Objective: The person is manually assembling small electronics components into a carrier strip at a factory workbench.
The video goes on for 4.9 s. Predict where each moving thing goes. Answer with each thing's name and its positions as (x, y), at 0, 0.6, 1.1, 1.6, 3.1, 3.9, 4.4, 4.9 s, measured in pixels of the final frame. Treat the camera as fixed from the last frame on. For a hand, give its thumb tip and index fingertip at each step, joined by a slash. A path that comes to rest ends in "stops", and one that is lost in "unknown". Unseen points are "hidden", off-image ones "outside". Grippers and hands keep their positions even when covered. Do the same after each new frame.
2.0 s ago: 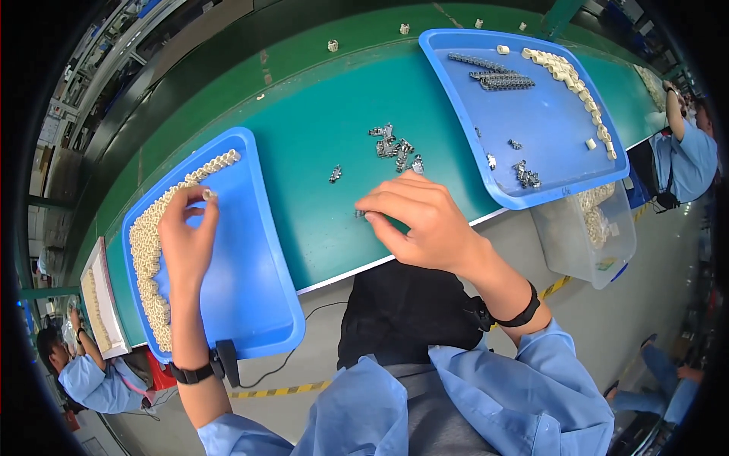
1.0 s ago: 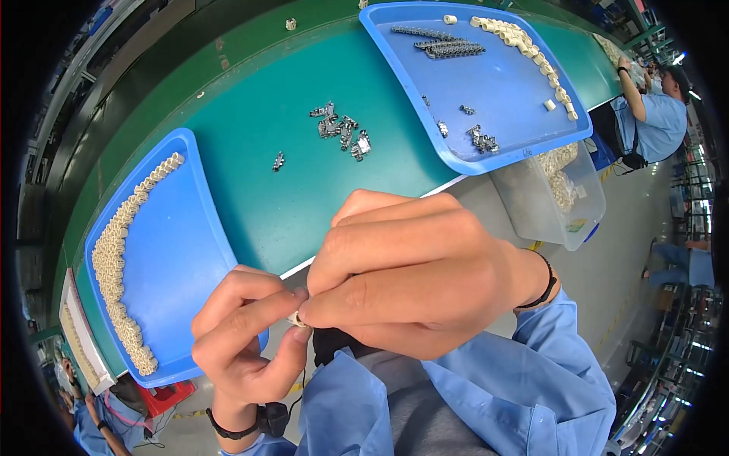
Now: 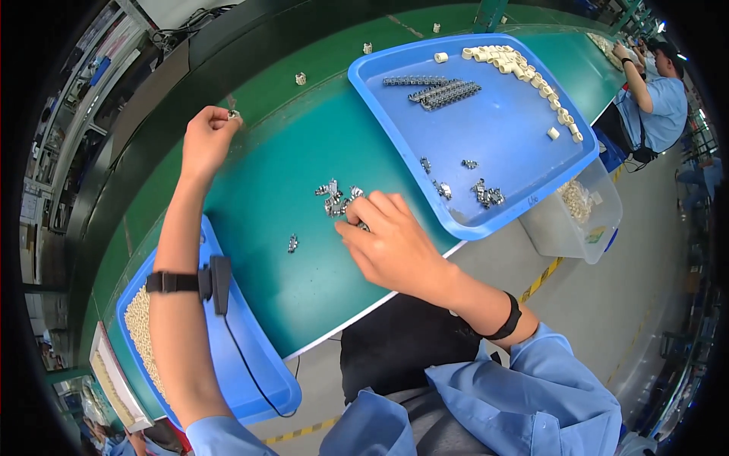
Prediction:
cream plastic housing: (233, 115) (332, 73) stops
cream plastic housing: hidden hidden hidden (160, 288) (350, 392) (365, 397) (358, 400) (262, 284)
small metal clip: hidden hidden (327, 264) hidden (350, 377) (358, 406) (357, 409) (262, 277)
left hand: (237, 121)/(231, 122) (225, 116)/(218, 114) (175, 288)/(170, 292) (172, 268)/(165, 277) (352, 405)/(344, 383) (369, 416)/(354, 386) (363, 424)/(350, 395) (268, 291)/(260, 268)
right hand: (355, 244)/(341, 226) (358, 236)/(353, 234) (337, 268)/(325, 261) (333, 264)/(329, 261) (365, 374)/(352, 365) (378, 395)/(371, 394) (376, 399)/(363, 396) (357, 258)/(342, 234)

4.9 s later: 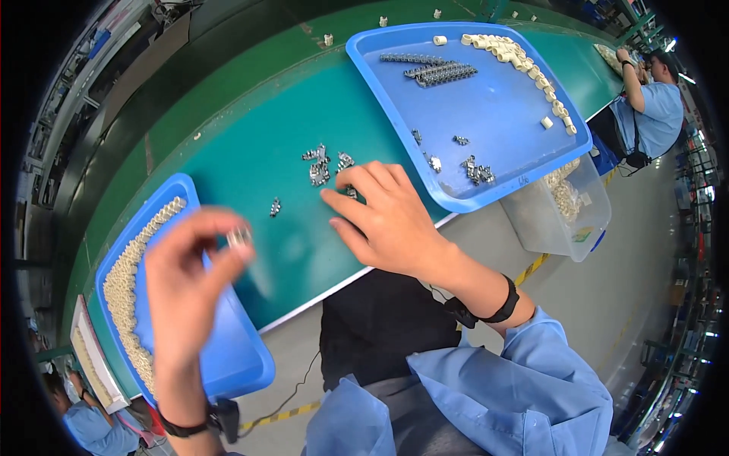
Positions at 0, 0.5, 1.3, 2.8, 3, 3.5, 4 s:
cream plastic housing: (238, 238) (262, 67) (376, 20) stops
cream plastic housing: hidden hidden hidden (307, 346) (324, 350) (344, 359) (362, 365)
small metal clip: hidden (354, 188) (337, 204) hidden hidden (367, 357) hidden
left hand: (245, 252)/(238, 227) (263, 70)/(257, 67) (115, 250)/(117, 253) (308, 343)/(288, 330) (342, 346)/(323, 329) (358, 354)/(350, 331) (377, 365)/(370, 346)
right hand: (340, 226)/(327, 198) (357, 212)/(347, 193) (353, 210)/(347, 203) (344, 322)/(334, 318) (342, 366)/(332, 359) (380, 357)/(373, 354) (377, 370)/(370, 367)

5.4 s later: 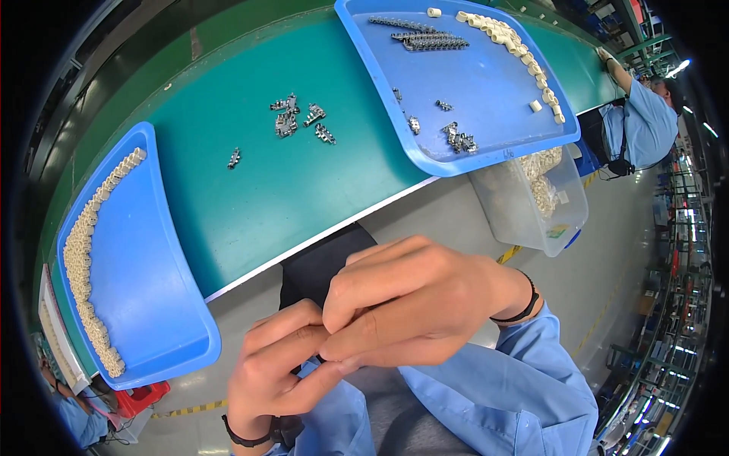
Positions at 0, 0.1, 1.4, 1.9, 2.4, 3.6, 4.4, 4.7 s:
cream plastic housing: hidden hidden hidden hidden hidden (278, 322) (333, 333) (338, 330)
small metal clip: hidden hidden hidden hidden (316, 168) hidden (346, 342) (353, 334)
left hand: (350, 358)/(340, 340) (341, 356)/(331, 336) (259, 22)/(250, 7) (72, 227)/(76, 224) (111, 196)/(106, 204) (287, 320)/(273, 307) (346, 334)/(324, 320) (352, 332)/(335, 321)
right hand: (349, 356)/(337, 350) (344, 347)/(324, 344) (327, 168)/(314, 147) (324, 163)/(314, 155) (331, 167)/(321, 159) (322, 260)/(302, 256) (343, 350)/(368, 326) (353, 345)/(384, 325)

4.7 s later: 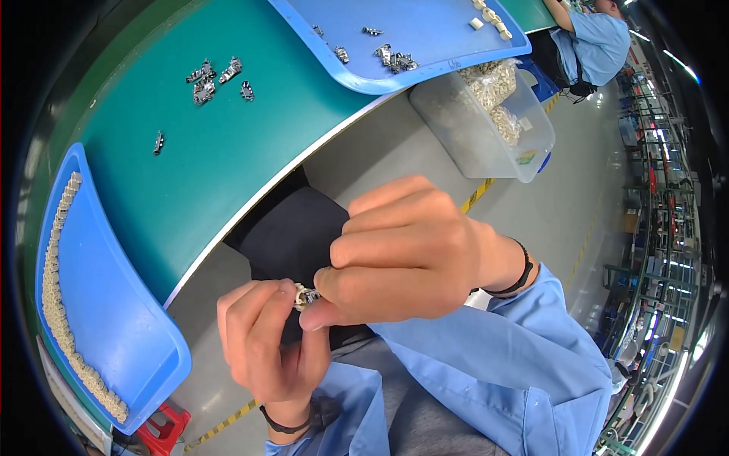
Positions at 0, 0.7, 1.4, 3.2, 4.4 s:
cream plastic housing: (301, 298) (184, 115) outside outside outside
cream plastic housing: hidden hidden hidden (45, 277) (255, 321)
small metal clip: (311, 296) (170, 64) outside hidden hidden
left hand: (317, 297)/(288, 286) (312, 290)/(295, 278) outside (59, 269)/(52, 268) (240, 336)/(215, 302)
right hand: (316, 310)/(346, 276) (307, 294)/(319, 265) (242, 116)/(229, 90) unknown

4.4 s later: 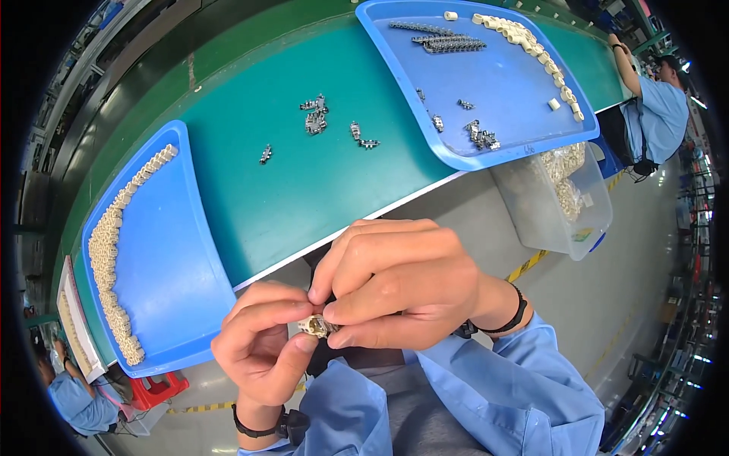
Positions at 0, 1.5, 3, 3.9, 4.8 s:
cream plastic housing: (313, 326) (305, 4) outside stops
cream plastic housing: hidden hidden (108, 213) (285, 296) (332, 321)
small metal clip: (368, 144) (371, 132) (302, 194) (313, 245) (352, 332)
left hand: (309, 334)/(301, 303) (293, 21)/(289, 11) (120, 203)/(116, 206) (291, 300)/(279, 281) (337, 319)/(320, 309)
right hand: (328, 343)/(335, 320) (362, 171)/(352, 147) (324, 199)/(316, 187) (331, 240)/(316, 232) (357, 327)/(356, 314)

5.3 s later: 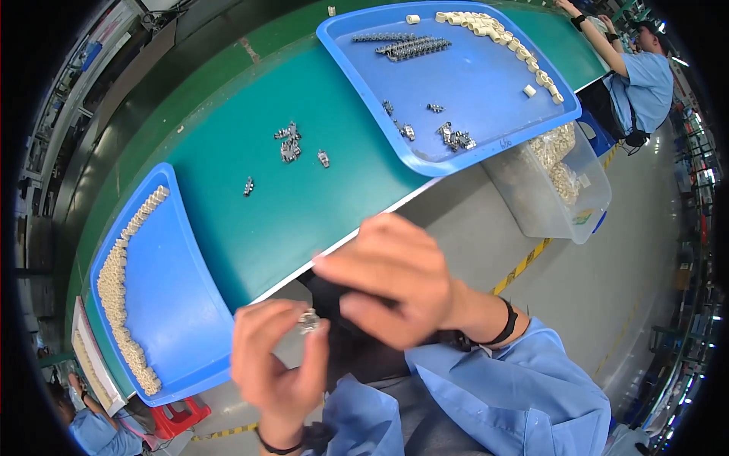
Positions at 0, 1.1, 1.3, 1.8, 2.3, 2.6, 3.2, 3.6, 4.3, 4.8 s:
cream plastic housing: (309, 320) (272, 33) (272, 33) (272, 33) (272, 33) (272, 33) hidden hidden hidden hidden
cream plastic housing: hidden hidden hidden hidden (115, 270) (152, 284) (281, 329) (288, 328) (302, 328) (314, 334)
small metal clip: (323, 158) (323, 158) (319, 169) (309, 186) (311, 190) (289, 222) (299, 331) (304, 327) (318, 323) (333, 327)
left hand: (311, 321)/(287, 309) (254, 42)/(231, 31) (106, 31)/(122, 16) (120, 270)/(116, 268) (122, 263)/(115, 263) (156, 292)/(143, 282) (278, 328)/(267, 319) (280, 325)/(276, 318) (295, 326)/(292, 317) (311, 331)/(305, 323)
right hand: (342, 285)/(325, 264) (334, 186)/(331, 175) (333, 182)/(329, 172) (330, 184)/(322, 179) (331, 184)/(321, 178) (312, 222)/(298, 215) (322, 330)/(309, 324) (332, 325)/(320, 323) (342, 322)/(333, 322) (357, 324)/(344, 327)

